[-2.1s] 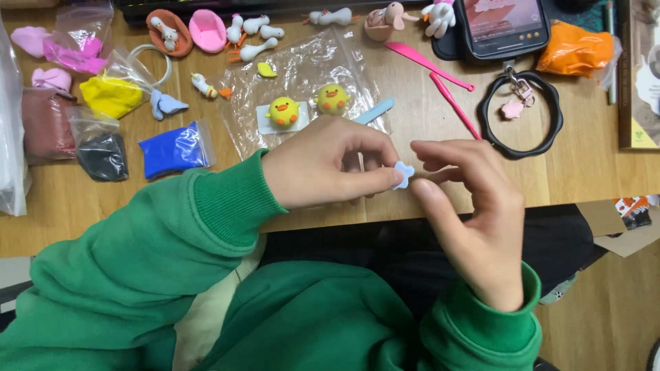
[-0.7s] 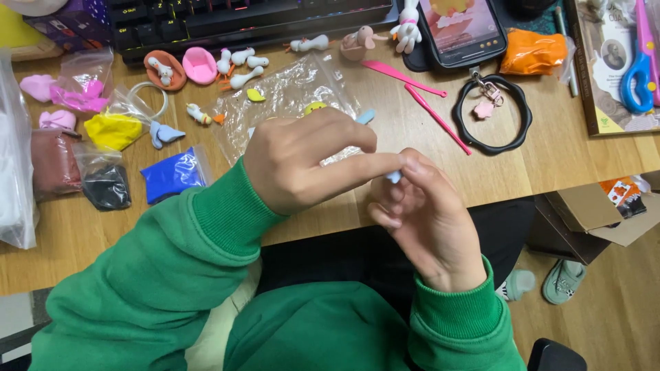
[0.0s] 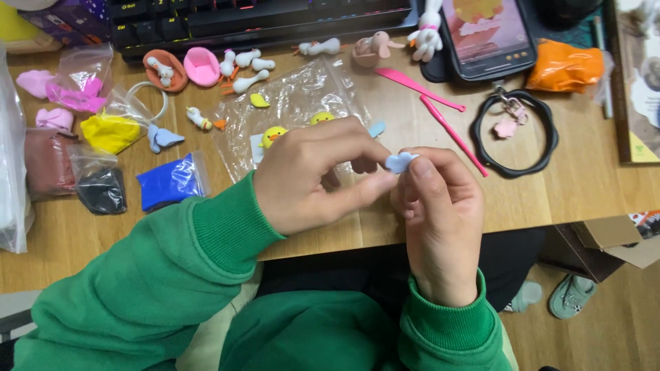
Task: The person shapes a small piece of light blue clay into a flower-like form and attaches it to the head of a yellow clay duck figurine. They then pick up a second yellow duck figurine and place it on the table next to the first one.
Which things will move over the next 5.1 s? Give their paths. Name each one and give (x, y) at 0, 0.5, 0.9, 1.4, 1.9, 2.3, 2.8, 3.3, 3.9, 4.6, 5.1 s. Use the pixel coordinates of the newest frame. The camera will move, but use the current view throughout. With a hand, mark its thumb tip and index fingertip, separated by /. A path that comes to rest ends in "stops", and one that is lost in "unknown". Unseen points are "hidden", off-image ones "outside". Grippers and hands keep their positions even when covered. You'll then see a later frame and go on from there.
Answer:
light blue clay flower: (399, 162) (397, 161) (395, 163) (395, 163) (401, 171) (401, 170) (418, 132) (420, 124) (427, 124) (437, 126) (407, 141)
yellow clay duck figurine: (323, 122) (323, 122) (323, 122) (323, 122) (323, 122) (323, 122) (323, 122) (323, 122) (323, 122) (360, 139) (374, 158)
left hand: (391, 179)/(388, 170) (384, 163)/(382, 179) (387, 171)/(381, 173) (389, 175)/(376, 173) (390, 170)/(389, 190) (368, 170)/(387, 189) (315, 102)/(316, 108) (310, 101)/(312, 96) (340, 150)/(320, 95) (362, 155)/(366, 115) (379, 174)/(378, 139)
right hand: (419, 162)/(402, 162) (422, 165)/(400, 159) (411, 163)/(403, 162) (403, 163)/(400, 164) (400, 192)/(424, 149) (407, 178)/(401, 160) (432, 132)/(414, 130) (446, 119)/(412, 116) (422, 152)/(427, 106) (435, 132)/(433, 123) (409, 141)/(418, 127)

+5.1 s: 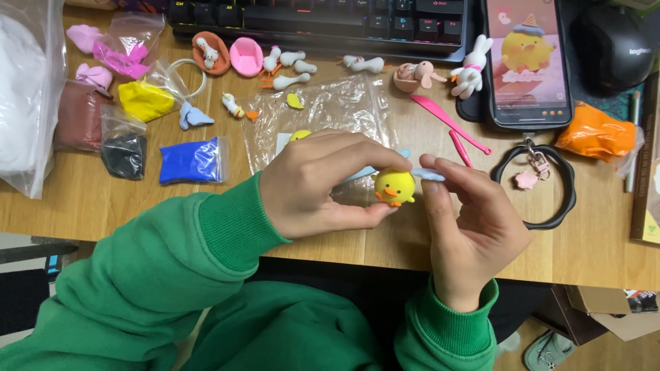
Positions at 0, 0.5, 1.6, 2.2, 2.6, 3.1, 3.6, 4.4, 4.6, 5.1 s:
light blue clay flower: (428, 175) (430, 175) (425, 177) (424, 173) (426, 172) (414, 180) (408, 189) (406, 194) (408, 196) (409, 199)
yellow clay duck figurine: (395, 187) (396, 187) (398, 184) (379, 154) (366, 145) (363, 152) stops
left hand: (395, 202)/(402, 169) (394, 206)/(400, 170) (394, 203)/(406, 160) (382, 175)/(381, 140) (372, 162)/(362, 130) (397, 185)/(405, 143) (396, 190)/(407, 171) (399, 196)/(401, 176) (397, 202)/(403, 180) (397, 198)/(403, 184)
right hand: (430, 175)/(441, 164) (427, 180)/(445, 173) (428, 193)/(441, 180) (424, 186)/(439, 180) (422, 186)/(442, 174) (418, 194)/(445, 176) (412, 199)/(437, 180) (401, 205)/(435, 182) (404, 205)/(436, 182) (400, 207)/(438, 188)

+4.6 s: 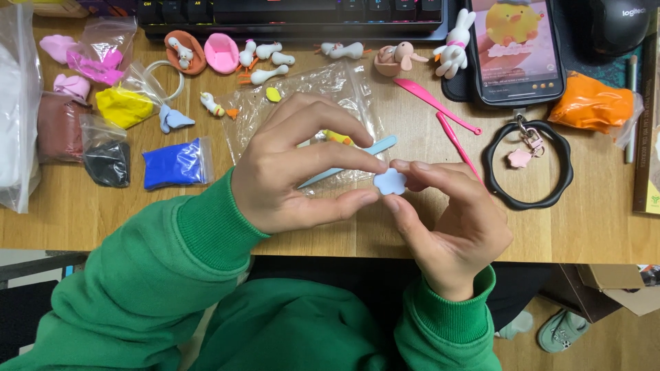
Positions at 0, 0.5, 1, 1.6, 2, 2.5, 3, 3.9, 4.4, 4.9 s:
light blue clay flower: (390, 182) (391, 186) (389, 188) (390, 187) (388, 184) (387, 179) (389, 194) (383, 204) (375, 218) (375, 217)
left hand: (378, 190)/(381, 167) (377, 186)/(382, 171) (376, 187)/(380, 172) (373, 189)/(379, 165) (373, 183)/(377, 168) (372, 181)/(374, 165) (375, 195)/(381, 174) (367, 199)/(380, 184) (362, 188)/(381, 197) (349, 200)/(375, 203)
right hand: (388, 193)/(419, 166) (385, 194)/(421, 173) (379, 198)/(420, 176) (390, 197)/(421, 178) (397, 206)/(422, 169) (400, 206)/(414, 169) (386, 190)/(401, 176) (386, 208)/(405, 188) (384, 214)/(401, 210) (384, 246)/(419, 225)

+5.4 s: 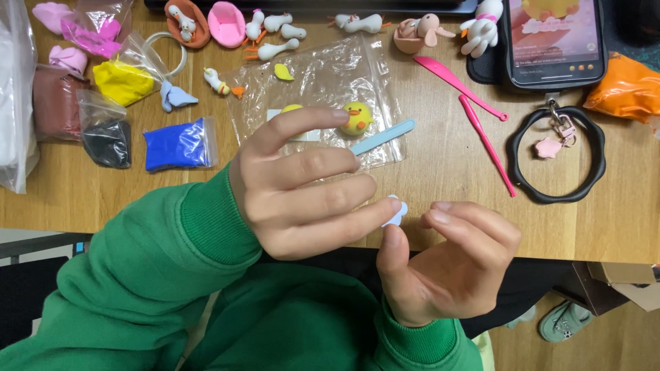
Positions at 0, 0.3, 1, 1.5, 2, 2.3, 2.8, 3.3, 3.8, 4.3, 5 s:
left hand: (371, 210)/(391, 201) (379, 202)/(392, 201) (384, 191)/(393, 194) (381, 199)/(395, 180) (374, 194)/(399, 181) (378, 180)/(402, 188) (376, 189)/(395, 196) (376, 191)/(397, 198) (372, 194)/(397, 198) (373, 189)/(399, 196) (373, 194)/(398, 194)
right hand: (395, 223)/(440, 219) (402, 231)/(447, 217) (402, 215)/(447, 202) (390, 205)/(417, 191) (390, 203)/(424, 192) (393, 199)/(413, 203) (388, 222)/(416, 211) (390, 219)/(416, 213) (398, 224)/(417, 215) (396, 216)/(429, 216) (401, 208)/(436, 213)

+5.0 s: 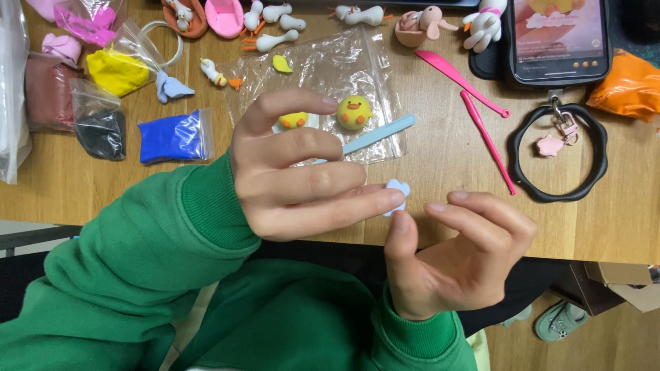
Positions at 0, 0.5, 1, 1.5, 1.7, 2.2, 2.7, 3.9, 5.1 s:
light blue clay flower: (395, 197) (397, 207) (396, 205) (395, 207) (394, 208) (394, 208) (398, 217) (397, 191) (401, 190)
left hand: (375, 188)/(400, 189) (388, 191)/(405, 201) (383, 185)/(408, 199) (378, 185)/(405, 199) (376, 185)/(406, 199) (376, 183)/(403, 198) (380, 197)/(408, 198) (392, 197)/(395, 176) (385, 191)/(389, 175)
right hand: (403, 204)/(437, 209) (427, 206)/(416, 172) (419, 202)/(423, 185) (414, 205)/(438, 188) (413, 208)/(439, 189) (419, 249)/(416, 221) (413, 226)/(431, 210) (404, 195)/(419, 186) (398, 191)/(419, 172)

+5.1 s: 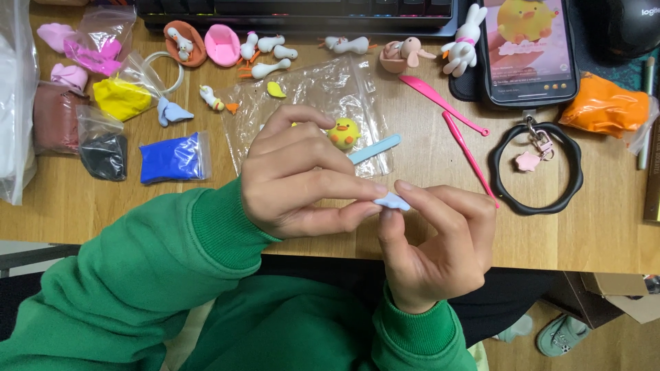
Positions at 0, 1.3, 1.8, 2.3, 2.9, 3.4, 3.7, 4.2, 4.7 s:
light blue clay flower: (392, 202) (400, 150) (393, 154) (387, 154) (388, 154) (383, 153) (383, 155) (384, 157) (381, 153)
yellow clay duck figurine: (343, 133) (357, 151) (360, 167) stops
left hand: (377, 203)/(381, 188) (356, 164)/(356, 130) (360, 172)/(366, 138) (359, 170)/(365, 134) (361, 172)/(368, 137) (359, 173)/(365, 135) (359, 174)/(368, 137) (364, 190)/(368, 138) (360, 186)/(371, 135)
right hand: (389, 203)/(409, 185) (400, 157)/(414, 151) (398, 160)/(410, 154) (398, 163)/(405, 155) (399, 162)/(410, 152) (395, 164)/(403, 153) (420, 170)/(414, 152) (401, 185)/(394, 153) (390, 199)/(399, 147)

